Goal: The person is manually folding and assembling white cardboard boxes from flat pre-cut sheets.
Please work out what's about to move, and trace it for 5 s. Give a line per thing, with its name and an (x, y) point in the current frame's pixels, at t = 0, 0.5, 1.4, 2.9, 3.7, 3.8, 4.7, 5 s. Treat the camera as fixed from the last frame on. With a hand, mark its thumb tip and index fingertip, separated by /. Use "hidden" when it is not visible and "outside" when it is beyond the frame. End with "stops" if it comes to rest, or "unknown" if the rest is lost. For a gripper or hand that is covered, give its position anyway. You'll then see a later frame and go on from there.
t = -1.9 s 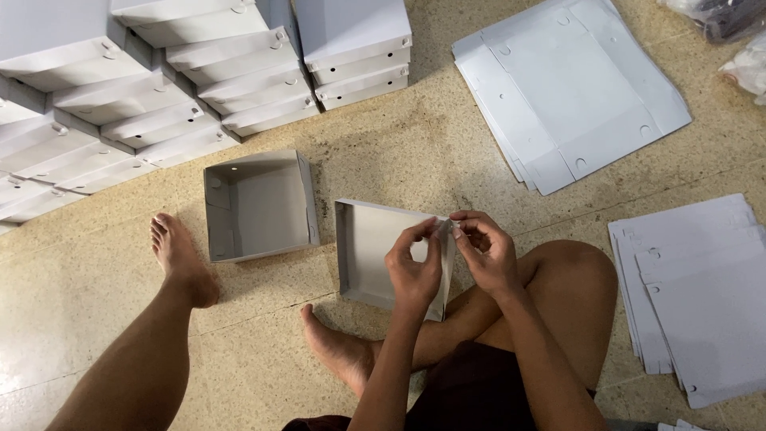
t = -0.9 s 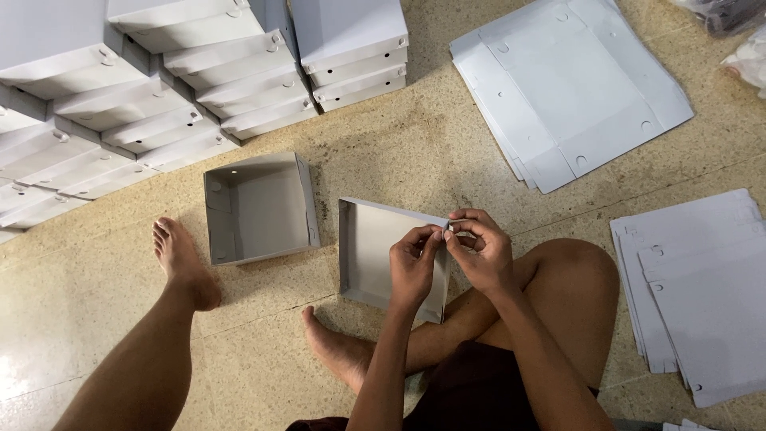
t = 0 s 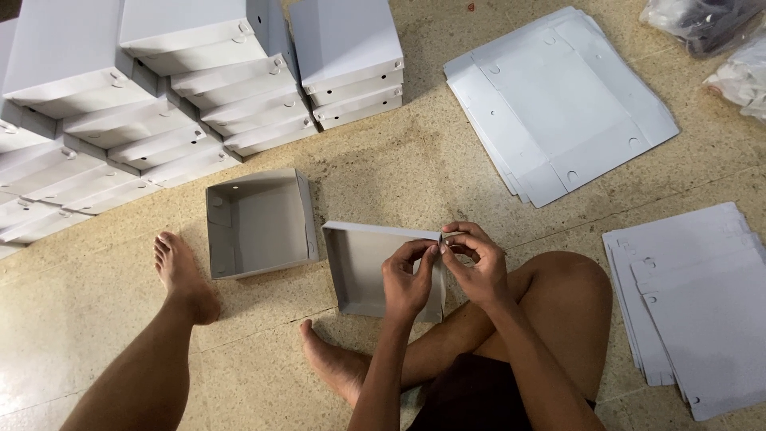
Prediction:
shallow white cardboard box lid: (381, 271) (378, 268) (379, 266) (406, 212) (389, 206) (383, 197) (433, 199) (416, 190)
deep white cardboard box base: (260, 224) (260, 224) (260, 224) (260, 224) (260, 224) (260, 224) (260, 224) (302, 207)
left hand: (433, 249)/(437, 246) (427, 248)/(431, 249) (424, 245)/(430, 244) (416, 265)/(381, 233) (382, 252)/(339, 243) (396, 254)/(344, 243) (257, 242)/(224, 253) (290, 261)/(269, 254)
right hand: (443, 246)/(443, 247) (435, 252)/(434, 250) (437, 251)/(439, 245) (454, 256)/(456, 254) (447, 266)/(460, 247) (456, 247)/(468, 213) (476, 206)/(475, 205) (460, 188)/(450, 192)

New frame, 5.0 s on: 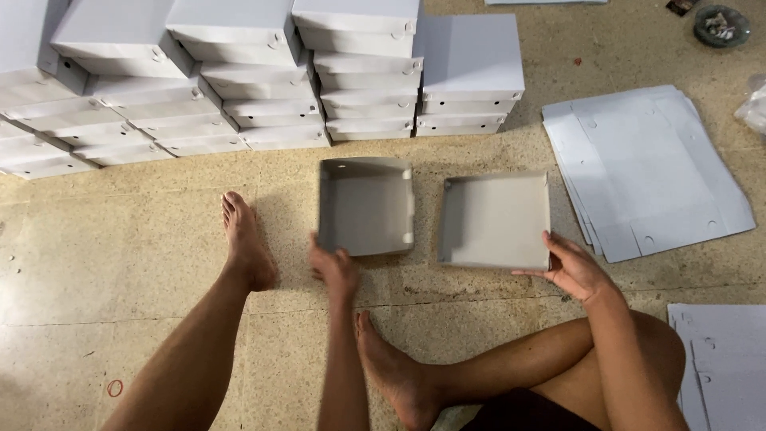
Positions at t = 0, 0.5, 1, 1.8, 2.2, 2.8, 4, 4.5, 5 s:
shallow white cardboard box lid: (494, 221) (460, 167) (447, 219) (441, 207) (428, 205) (446, 251) (452, 228) (430, 284) (430, 291)
deep white cardboard box base: (365, 207) (439, 224) (442, 269) (483, 218) (462, 212) (474, 257) (482, 236) (463, 290) (462, 293)
left hand: (337, 256)/(319, 244) (427, 262)/(381, 238) (423, 267)/(392, 234) (469, 274)/(448, 231) (445, 262)/(435, 232) (430, 241)/(439, 232) (462, 275)/(462, 238) (428, 244)/(422, 223) (428, 248)/(425, 227)
right hand: (544, 232)/(528, 232) (481, 194)/(480, 170) (465, 287)/(471, 245) (474, 275)/(472, 248) (465, 263)/(465, 239) (499, 239)/(491, 223) (481, 257)/(470, 250) (475, 268)/(478, 237) (461, 266)/(485, 218)

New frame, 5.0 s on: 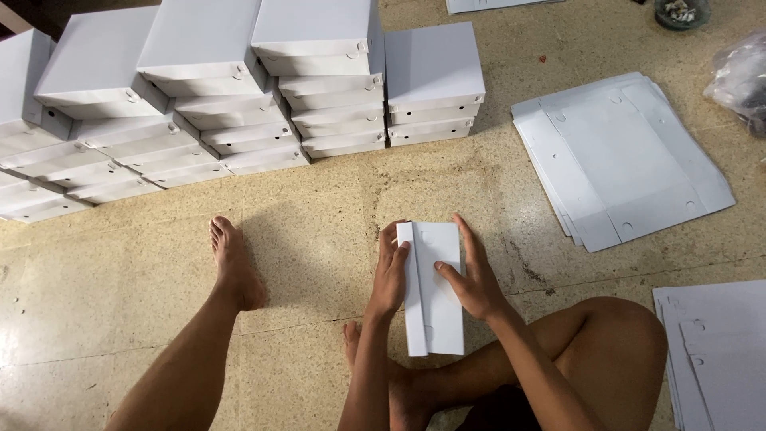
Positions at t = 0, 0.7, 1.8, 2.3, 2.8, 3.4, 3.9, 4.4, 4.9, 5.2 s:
shallow white cardboard box lid: (410, 289) (424, 233) (437, 22) (435, 44) stops
deep white cardboard box base: (442, 287) (453, 238) (438, 78) (431, 92) stops
pre-cut white cardboard box blank: (624, 159) (624, 159) (624, 159) (624, 159) (606, 157) (601, 155) outside (601, 317) (538, 310) (480, 311)
left hand: (404, 247)/(401, 227) (418, 242)/(418, 208) (469, 301)/(457, 279) (461, 306)/(445, 278) (460, 292)/(452, 272) (467, 296)/(453, 273) (475, 301)/(453, 266) (499, 352)/(506, 323) (458, 293)/(457, 289) (441, 330)/(462, 315)
right hand: (435, 261)/(456, 213) (457, 265)/(474, 223) (487, 22)/(489, 39) (526, 184)/(567, 157) (551, 204)/(564, 188) (588, 191)/(593, 195) outside (721, 380)/(718, 384) (632, 308)/(625, 298) (566, 284)/(558, 284)

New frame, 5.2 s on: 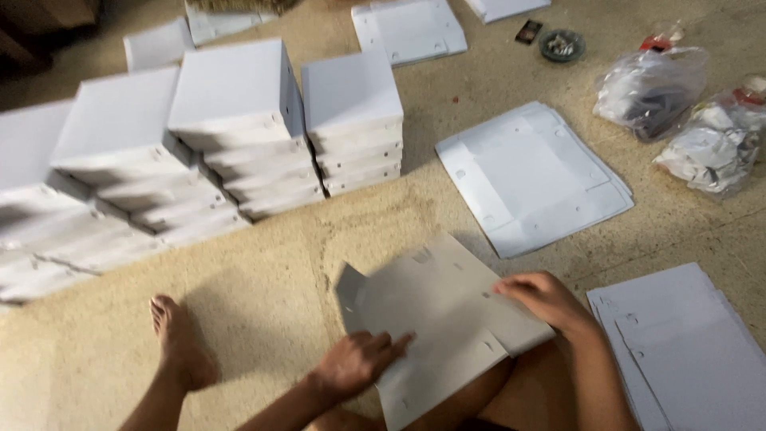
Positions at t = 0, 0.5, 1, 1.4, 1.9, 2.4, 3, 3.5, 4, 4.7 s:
pre-cut white cardboard box blank: (433, 326) (357, 249) (364, 241) (371, 281) (341, 285) (341, 281) (342, 273) stops
left hand: (394, 351)/(411, 332) (367, 318)/(369, 303) (358, 320)/(367, 300) (418, 324)/(414, 316) (414, 313)/(402, 292) (406, 318)/(401, 302) (400, 311)/(399, 305) (398, 309)/(398, 303) (397, 305)/(403, 302) (404, 303)/(399, 301)
right hand: (503, 288)/(498, 289) (443, 270)/(437, 259) (421, 271)/(419, 257) (427, 263)/(431, 244) (403, 301)/(400, 292) (408, 300)/(408, 294) stops

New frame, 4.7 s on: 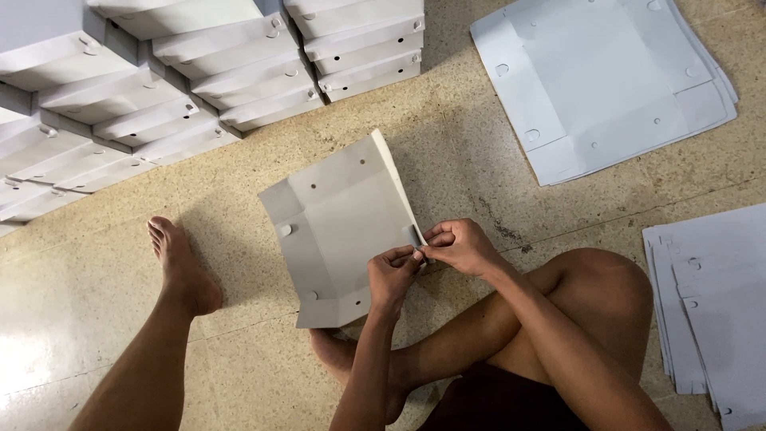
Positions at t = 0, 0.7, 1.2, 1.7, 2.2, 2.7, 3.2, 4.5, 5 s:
pre-cut white cardboard box blank: (346, 232) (373, 248) (382, 252) (376, 264) (375, 257) (373, 256) (374, 257) (425, 255) (385, 197)
left hand: (420, 254)/(414, 249) (416, 159)/(397, 159) (433, 218)/(431, 201) (426, 215)/(434, 211) (430, 207)/(430, 195) (429, 208)/(431, 198) (443, 233)/(436, 213) (359, 208)/(339, 196) (429, 202)/(414, 179)
right hand: (421, 251)/(424, 241) (435, 216)/(444, 190) (452, 203)/(454, 202) (447, 208)/(447, 217) (447, 213)/(441, 214) (442, 218)/(438, 205) (450, 207)/(444, 205) (471, 186)/(459, 187) (464, 196)/(457, 205)

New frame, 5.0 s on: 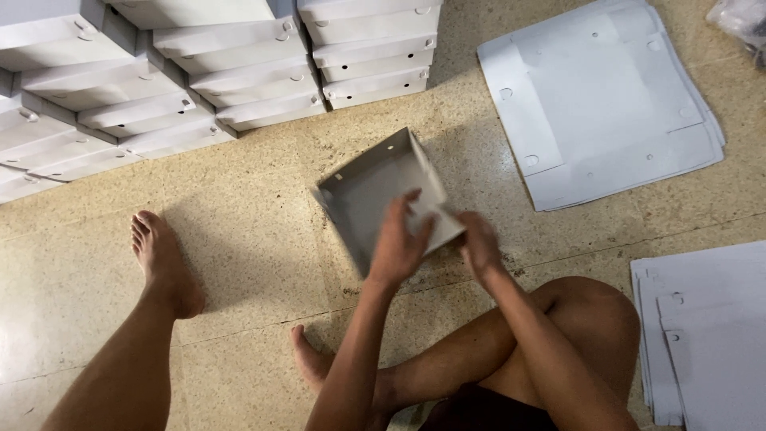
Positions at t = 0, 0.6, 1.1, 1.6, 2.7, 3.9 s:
pre-cut white cardboard box blank: (385, 206) (356, 212) (361, 210) (362, 210) (371, 274) (371, 273)
left hand: (430, 215)/(416, 191) (422, 253)/(414, 248) (411, 246)/(412, 244) (412, 249)/(414, 244) (424, 242)/(427, 226) (427, 240)/(421, 221)
right hand: (464, 212)/(456, 220) (424, 245)/(420, 235) (428, 249)/(428, 236) (425, 246)/(428, 233) (440, 230)/(437, 229) (436, 236)/(441, 224)

